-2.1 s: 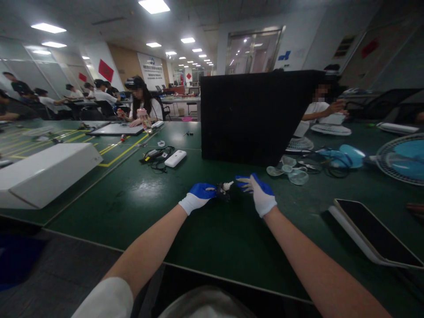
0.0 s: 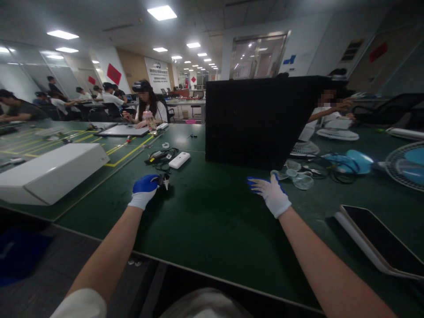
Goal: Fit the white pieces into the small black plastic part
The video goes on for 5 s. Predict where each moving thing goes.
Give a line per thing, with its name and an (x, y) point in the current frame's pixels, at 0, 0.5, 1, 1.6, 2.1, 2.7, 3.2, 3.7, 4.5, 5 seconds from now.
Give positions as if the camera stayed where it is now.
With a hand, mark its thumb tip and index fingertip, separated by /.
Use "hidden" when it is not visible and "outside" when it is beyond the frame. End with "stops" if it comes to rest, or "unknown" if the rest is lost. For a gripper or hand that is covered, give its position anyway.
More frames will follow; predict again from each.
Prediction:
small black plastic part: (163, 180) (166, 178) (169, 178) (174, 178) (217, 183) (236, 189) (231, 191) (226, 193) (233, 189) (227, 192)
small white piece: (166, 184) hidden hidden hidden hidden hidden hidden hidden (238, 196) (236, 197)
left hand: (156, 182)/(159, 178) (173, 179)/(167, 168) (175, 181)/(170, 172) (182, 180)/(177, 172) (226, 187)/(218, 179) (247, 194)/(238, 186) unknown
right hand: (272, 174)/(249, 180) (270, 174)/(248, 181) (270, 175)/(249, 181) (269, 174)/(247, 179) (270, 174)/(247, 180) (271, 174)/(247, 179) (233, 193)/(237, 176) (224, 199)/(225, 179) (227, 194)/(233, 172) (227, 199)/(228, 177)

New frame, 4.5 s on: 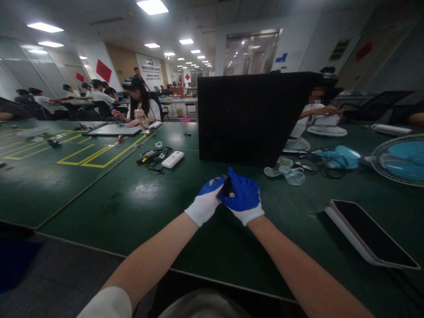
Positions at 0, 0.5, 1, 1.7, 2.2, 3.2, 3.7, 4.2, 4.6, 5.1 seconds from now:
small black plastic part: (227, 187) (220, 191) (206, 177) (214, 187) (219, 193) (220, 201) (217, 202) (220, 198) (222, 195) (214, 188)
small white piece: (232, 194) (230, 195) (225, 196) (224, 187) hidden hidden hidden hidden (233, 199) (229, 200)
left hand: (221, 180)/(222, 177) (207, 190)/(213, 188) (198, 181)/(202, 178) (204, 188)/(208, 186) (211, 193)/(215, 193) unknown
right hand: (221, 193)/(227, 170) (220, 198)/(222, 175) (221, 198)/(225, 193) (225, 186)/(226, 188) (226, 192)/(225, 194) (224, 199)/(226, 195) (220, 207)/(221, 200) (223, 198)/(224, 193) (233, 187)/(230, 185) (235, 202)/(233, 198)

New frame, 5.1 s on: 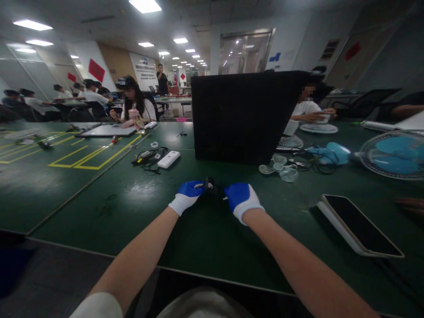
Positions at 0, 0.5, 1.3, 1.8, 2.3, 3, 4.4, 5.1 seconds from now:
small black plastic part: (210, 186) (213, 189) (218, 197) (216, 192) (215, 192) (216, 190) (203, 183) (158, 182)
small white piece: (225, 198) (223, 195) (219, 191) (220, 185) (220, 184) (219, 183) (207, 177) (161, 176)
left hand: (203, 188)/(206, 186) (205, 190)/(208, 188) (210, 195)/(212, 196) (209, 193)/(211, 193) (209, 192)/(211, 191) (208, 189)/(210, 190) (198, 185)/(200, 183) (153, 183)/(155, 180)
right hand: (231, 200)/(229, 196) (235, 180)/(234, 180) (224, 186)/(221, 186) (246, 172)/(230, 180) unknown

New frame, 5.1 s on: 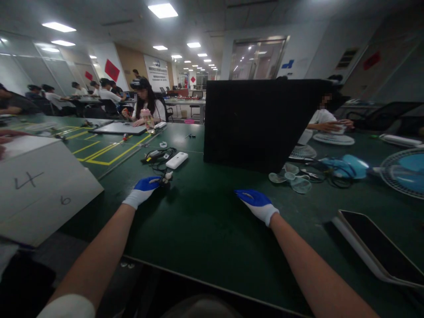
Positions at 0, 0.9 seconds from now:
small white piece: (169, 176) (169, 189)
left hand: (160, 183)/(162, 179) (166, 178)/(162, 168)

